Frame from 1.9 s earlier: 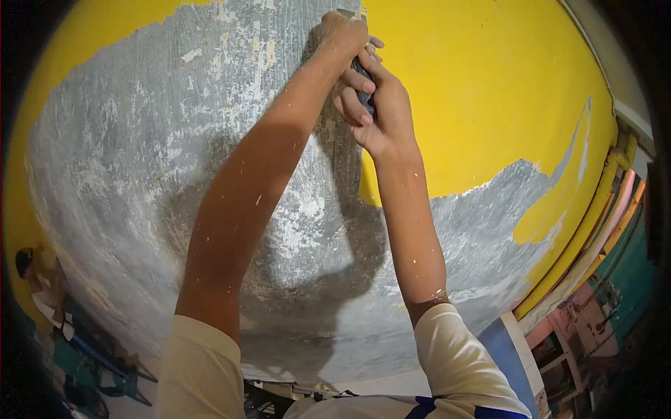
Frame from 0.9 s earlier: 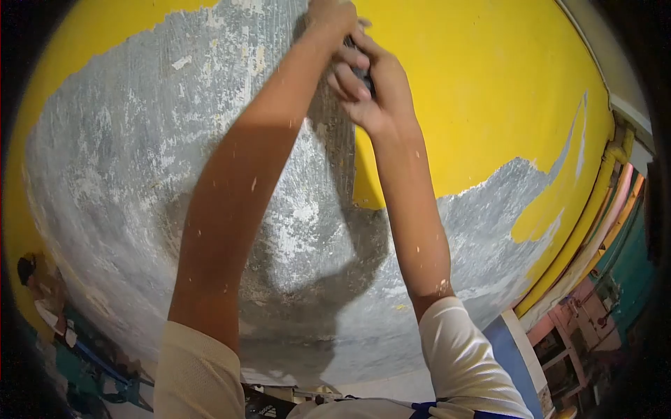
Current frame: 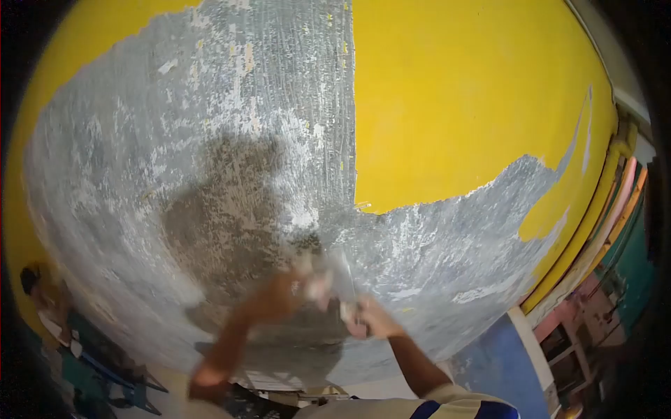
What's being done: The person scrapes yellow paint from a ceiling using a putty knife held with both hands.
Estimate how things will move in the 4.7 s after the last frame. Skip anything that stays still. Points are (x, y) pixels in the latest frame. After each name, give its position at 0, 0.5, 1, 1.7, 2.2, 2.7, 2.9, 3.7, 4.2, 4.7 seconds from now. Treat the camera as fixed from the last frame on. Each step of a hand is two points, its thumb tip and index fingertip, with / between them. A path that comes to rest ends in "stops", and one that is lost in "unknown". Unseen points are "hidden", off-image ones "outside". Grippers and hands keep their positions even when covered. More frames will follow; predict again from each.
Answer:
metal putty knife with black handle: (344, 286) (404, 412) (353, 377) (385, 405) (362, 297) (370, 253) (372, 254) (391, 256) (364, 245) (360, 252)
left hand: (324, 281)/(326, 280) (289, 394)/(276, 388) (363, 356)/(364, 353) (363, 345)/(359, 347) (376, 328)/(372, 325) (294, 316)/(292, 321) (297, 313)/(295, 318) (312, 297)/(309, 300) (295, 301)/(292, 306) (361, 281)/(357, 265)
right hand: (346, 310)/(344, 309) (399, 413)/outside (351, 387)/(355, 388) (387, 409)/(386, 411) (381, 311)/(371, 298) (386, 269)/(379, 255) (388, 268)/(381, 255) (399, 266)/(394, 261) (379, 259)/(371, 249) (373, 270)/(366, 260)

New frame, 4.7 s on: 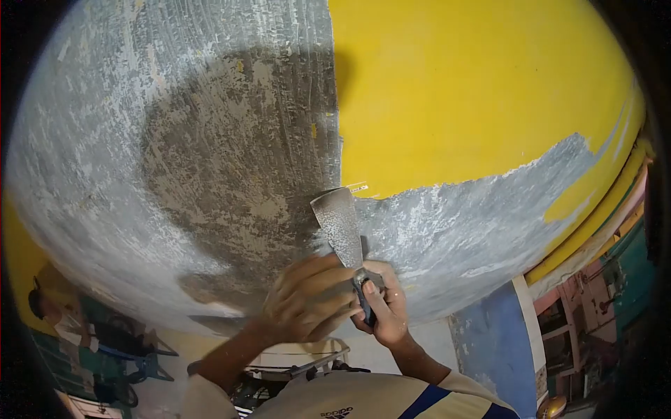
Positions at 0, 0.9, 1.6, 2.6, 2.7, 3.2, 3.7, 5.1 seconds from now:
metal putty knife with black handle: (350, 255) (345, 257) (344, 262) (342, 257) (340, 254) (337, 217) (334, 165) (339, 262)
left hand: (349, 303)/(342, 288) (378, 288)/(353, 269) (374, 276)/(358, 266) (373, 261)/(353, 253) (372, 260)/(352, 252) (382, 217)/(353, 206) (402, 152)/(363, 136) (363, 275)/(378, 264)
right hand: (367, 284)/(358, 266) (356, 293)/(348, 297) (357, 289)/(347, 307) (355, 278)/(346, 292) (354, 276)/(345, 291) (354, 239)/(341, 251) (362, 186)/(337, 200) (345, 285)/(336, 294)

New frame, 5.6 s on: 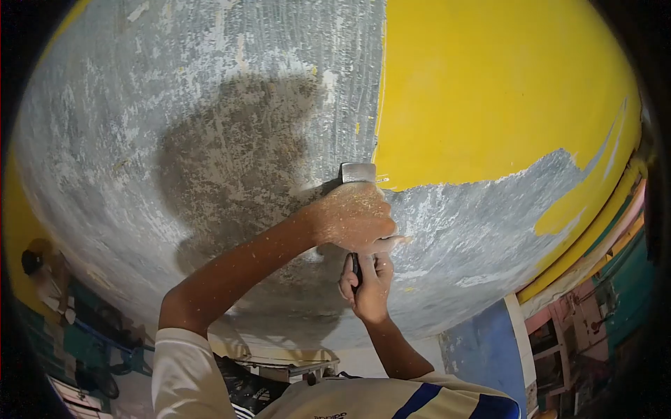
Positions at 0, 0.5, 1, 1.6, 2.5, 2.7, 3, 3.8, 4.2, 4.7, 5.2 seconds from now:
metal putty knife with black handle: (356, 229) (361, 193) (360, 213) (371, 176) (377, 108) (377, 90) (381, 80) outside outside (362, 256) (364, 248)
left hand: (394, 241)/(363, 230) (413, 212)/(378, 195) (406, 228)/(372, 211) (424, 190)/(386, 178) (444, 112)/(394, 107) (453, 90)/(401, 84) (458, 77)/(401, 72) outside (473, 2)/outside (390, 267)/(368, 253) (396, 261)/(370, 248)
right hand: (362, 247)/(352, 255) (370, 217)/(359, 224) (369, 232)/(356, 237) (383, 198)/(369, 202) (398, 125)/(377, 115) (402, 102)/(383, 98) (410, 82)/(392, 81) outside outside/(413, 1) (368, 273)/(358, 274) (373, 265)/(360, 263)

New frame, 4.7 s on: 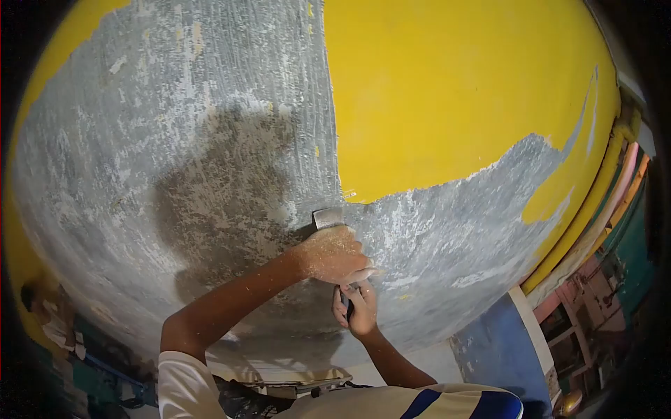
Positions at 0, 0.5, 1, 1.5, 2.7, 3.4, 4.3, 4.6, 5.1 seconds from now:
metal putty knife with black handle: (341, 267) (342, 260) (343, 249) (338, 247) (344, 246) (336, 234) (340, 158) (340, 238) (342, 231)
left hand: (369, 275)/(347, 264) (374, 269)/(349, 259) (366, 257)/(352, 249) (356, 247)/(354, 240) (364, 249)/(357, 241) (383, 240)/(359, 225) (384, 156)/(402, 152) (383, 238)/(366, 222) (379, 235)/(363, 223)
right hand: (348, 283)/(339, 284) (352, 274)/(340, 274) (351, 264)/(338, 255) (345, 259)/(332, 252) (353, 261)/(342, 261) (347, 245)/(335, 249) (356, 172)/(345, 185) (350, 246)/(338, 250) (353, 246)/(341, 247)

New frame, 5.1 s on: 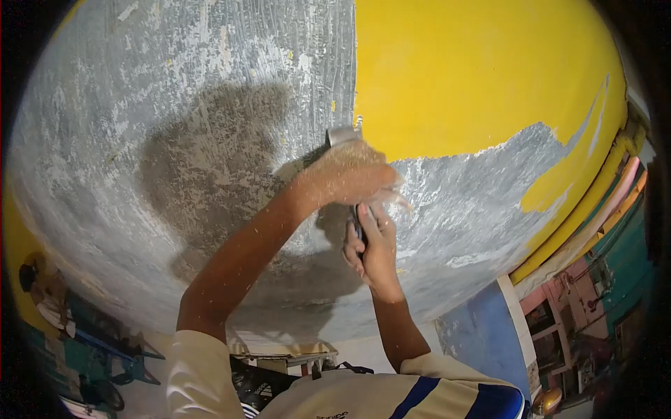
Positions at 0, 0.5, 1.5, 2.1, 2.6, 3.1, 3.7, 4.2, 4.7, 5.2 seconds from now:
metal putty knife with black handle: (352, 191) (351, 176) (360, 102) (365, 5) (344, 209) (351, 167) (351, 194) (354, 148) (357, 119) (353, 181)
left hand: (390, 198)/(374, 186) (402, 185)/(380, 166) (412, 112)/(395, 95) (447, 21)/(397, 8) (382, 230)/(356, 202) (397, 182)/(381, 164) (393, 203)/(383, 190) (414, 154)/(394, 137) (413, 119)/(397, 113) (407, 178)/(387, 163)
right hand: (364, 206)/(351, 207) (364, 188)/(346, 184) (380, 109)/(364, 114) (387, 5)/(373, 16) (351, 224)/(343, 236) (361, 182)/(348, 181) (363, 204)/(348, 198) (367, 159)/(351, 147) (371, 130)/(354, 128) (366, 189)/(352, 186)

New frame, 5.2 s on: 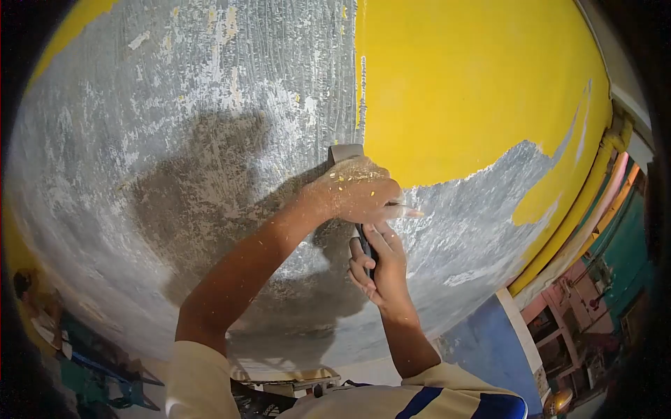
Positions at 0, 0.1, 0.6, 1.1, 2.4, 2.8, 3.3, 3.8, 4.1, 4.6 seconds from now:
metal putty knife with black handle: (356, 214) (358, 208) (359, 143) (352, 176) (361, 64) (359, 148) (359, 154) (360, 109) (359, 95) (363, 75)
left hand: (404, 208)/(386, 195) (404, 202)/(385, 190) (421, 141)/(384, 135) (412, 174)/(381, 163) (425, 64)/(386, 52) (394, 134)/(418, 136) (414, 146)/(393, 140) (416, 107)/(381, 94) (419, 99)/(378, 77) (424, 78)/(381, 52)
right hand: (370, 221)/(356, 218) (370, 215)/(357, 211) (375, 151)/(363, 152) (367, 185)/(352, 176) (379, 66)/(373, 81) (378, 150)/(363, 152) (374, 161)/(357, 151) (379, 113)/(364, 104) (379, 98)/(369, 90) (381, 71)/(379, 79)

